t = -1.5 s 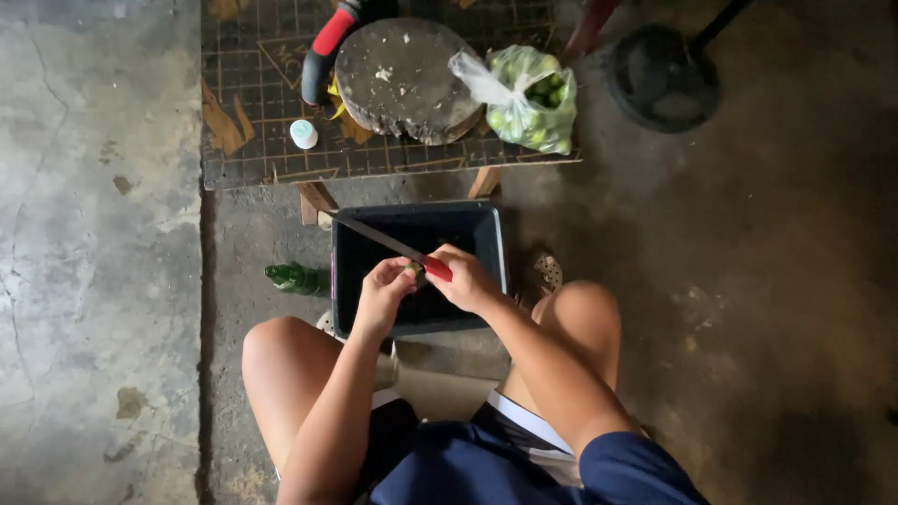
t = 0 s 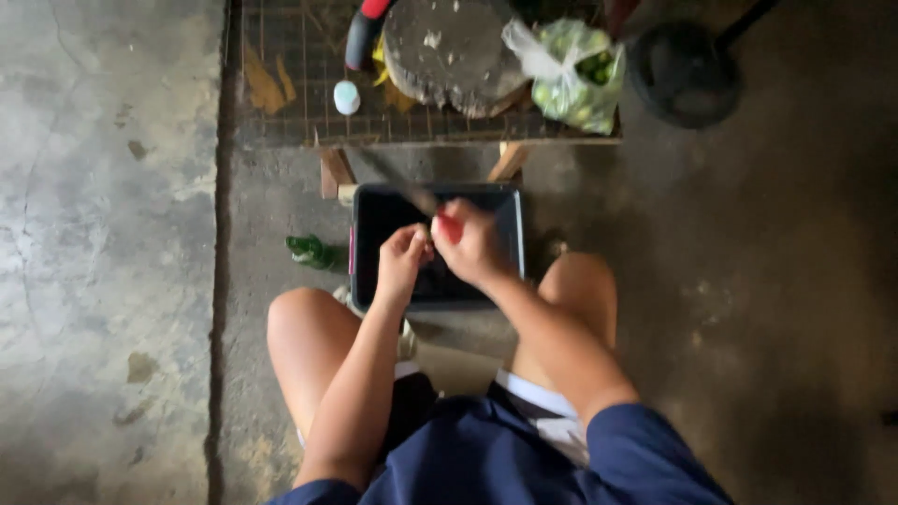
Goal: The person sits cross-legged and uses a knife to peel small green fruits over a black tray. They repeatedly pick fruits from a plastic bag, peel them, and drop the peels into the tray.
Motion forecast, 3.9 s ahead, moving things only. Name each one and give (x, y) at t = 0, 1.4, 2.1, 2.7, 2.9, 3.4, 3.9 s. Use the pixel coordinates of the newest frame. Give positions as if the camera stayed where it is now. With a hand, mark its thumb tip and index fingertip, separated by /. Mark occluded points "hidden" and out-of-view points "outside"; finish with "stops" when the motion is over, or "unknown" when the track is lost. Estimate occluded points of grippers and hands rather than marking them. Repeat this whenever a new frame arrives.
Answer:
red-handled knife: (417, 198) (509, 243) (461, 247) (442, 262) (441, 262) (436, 268) (436, 268)
small green citrus fruit: (425, 241) (363, 232) (402, 247) (410, 251) (413, 253) (413, 249) (408, 244)
left hand: (423, 233)/(425, 230) (360, 234)/(358, 228) (403, 248)/(397, 238) (411, 249)/(407, 239) (414, 254)/(411, 249) (411, 251)/(409, 251) (411, 243)/(407, 240)
right hand: (433, 219)/(439, 223) (522, 276)/(529, 261) (493, 292)/(498, 272) (481, 302)/(486, 283) (480, 302)/(486, 284) (478, 304)/(482, 286) (475, 306)/(480, 287)

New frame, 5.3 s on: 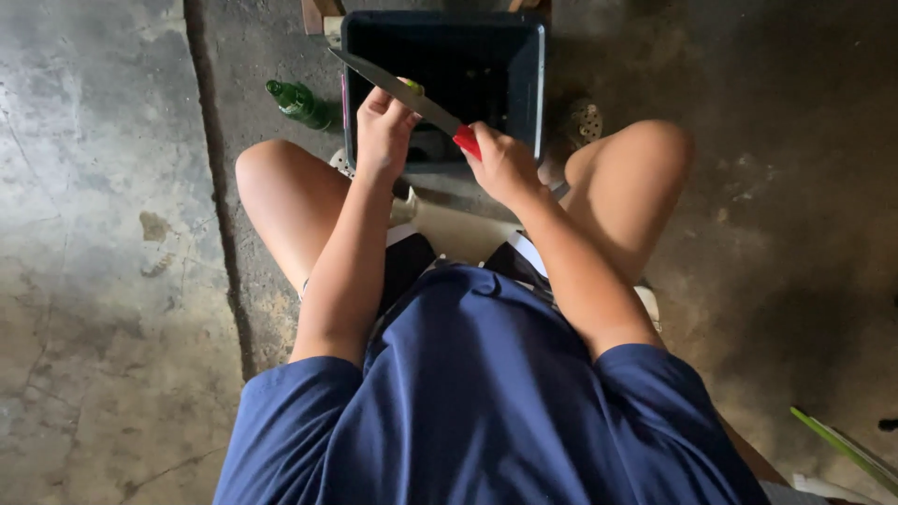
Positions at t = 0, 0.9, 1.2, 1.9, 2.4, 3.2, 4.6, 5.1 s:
red-handled knife: (411, 100) (421, 61) (453, 48) (438, 30) (426, 27) (435, 39) (440, 43) (443, 38)
small green citrus fruit: (410, 88) (426, 97) (418, 90) (401, 67) (402, 78) (401, 87) (417, 90) (417, 81)
left hand: (410, 88)/(411, 88) (425, 97)/(424, 91) (415, 88)/(415, 85) (405, 81)/(396, 61) (409, 91)/(406, 70) (404, 88)/(396, 77) (414, 69)/(409, 86) (413, 71)/(405, 90)
right hand: (463, 149)/(470, 132) (463, 122)/(470, 108) (480, 110)/(488, 98) (480, 98)/(489, 82) (478, 88)/(484, 70) (482, 99)/(489, 82) (484, 98)/(492, 80) (487, 93)/(494, 75)

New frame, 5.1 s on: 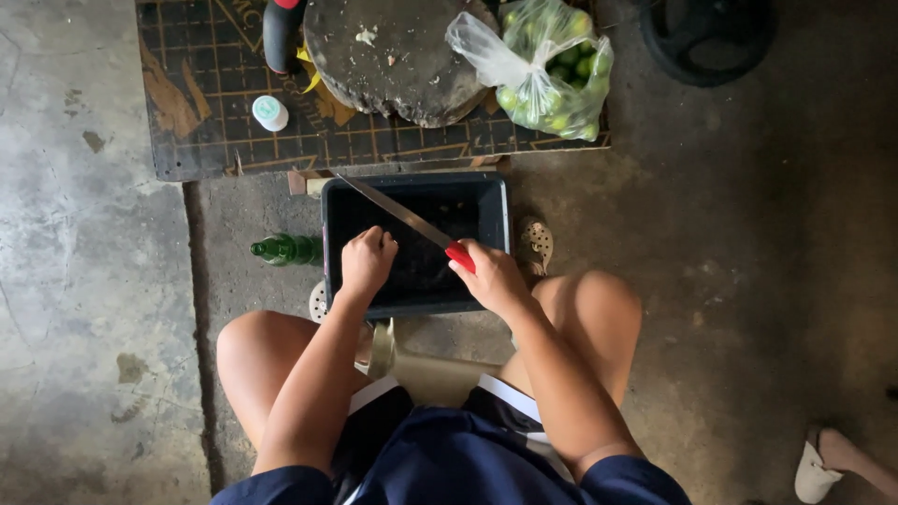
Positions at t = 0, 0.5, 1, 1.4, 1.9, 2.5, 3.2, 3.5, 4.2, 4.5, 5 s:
left hand: (386, 237)/(378, 253) (395, 232)/(383, 241) (390, 243)/(383, 242) (388, 244)/(384, 239) (382, 238)/(382, 238) (388, 236)/(385, 251) (390, 241)/(389, 236) (388, 241)/(389, 239) (388, 242)/(389, 242) (399, 248)/(391, 247) (400, 251)/(389, 246)

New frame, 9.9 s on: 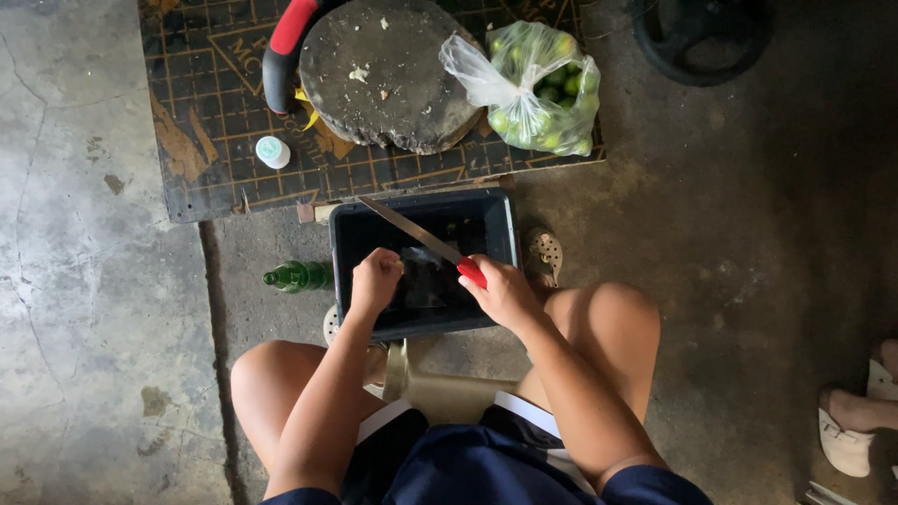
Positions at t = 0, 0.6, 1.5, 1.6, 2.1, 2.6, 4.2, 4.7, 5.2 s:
red-handled knife: (427, 238) (427, 238) (430, 236) (430, 235) (433, 238) (458, 230) (492, 252) (491, 258) (491, 265)
left hand: (394, 264)/(398, 258) (392, 264)/(397, 258) (402, 263)/(400, 259) (403, 261)/(400, 257) (417, 312)/(422, 290) (548, 79)/(564, 77) unknown
right hand: (462, 280)/(466, 264) (461, 281)/(467, 265) (462, 277)/(469, 261) (461, 277)/(468, 261) (476, 282)/(482, 268) (484, 271)/(489, 254) (493, 268)/(495, 252) unknown

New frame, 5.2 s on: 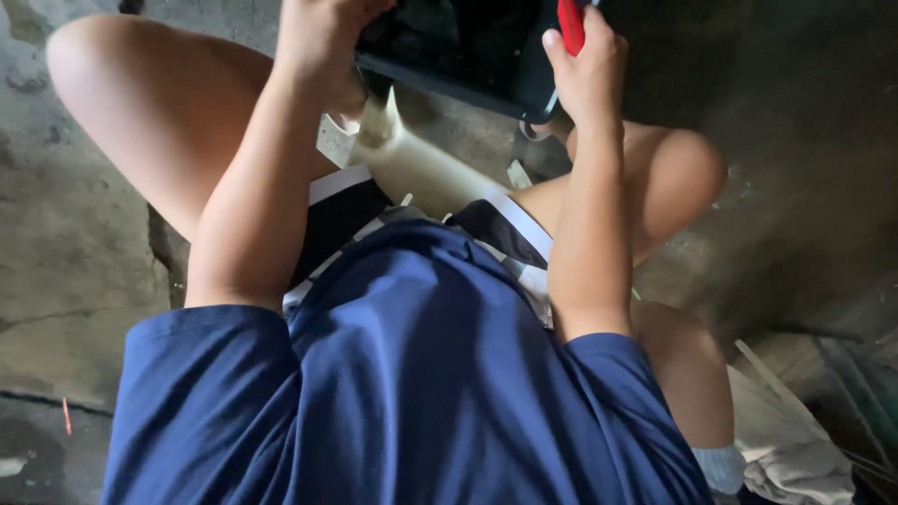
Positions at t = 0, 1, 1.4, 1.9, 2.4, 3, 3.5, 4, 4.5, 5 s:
red-handled knife: (568, 14) outside outside outside outside outside (462, 7) (452, 17) (443, 17) (437, 3)
small green citrus fruit: hidden outside outside outside outside outside outside outside outside (462, 23)
left hand: (364, 88)/(394, 10) outside outside outside outside outside outside outside outside (460, 22)/(463, 19)
right hand: (551, 35)/(569, 32) (534, 88)/(556, 67) (526, 85)/(544, 64) (526, 84)/(542, 62) (531, 86)/(549, 83) (526, 87)/(540, 74) (499, 98)/(515, 86) (493, 102)/(509, 88) (487, 102)/(504, 89) (485, 97)/(499, 83)

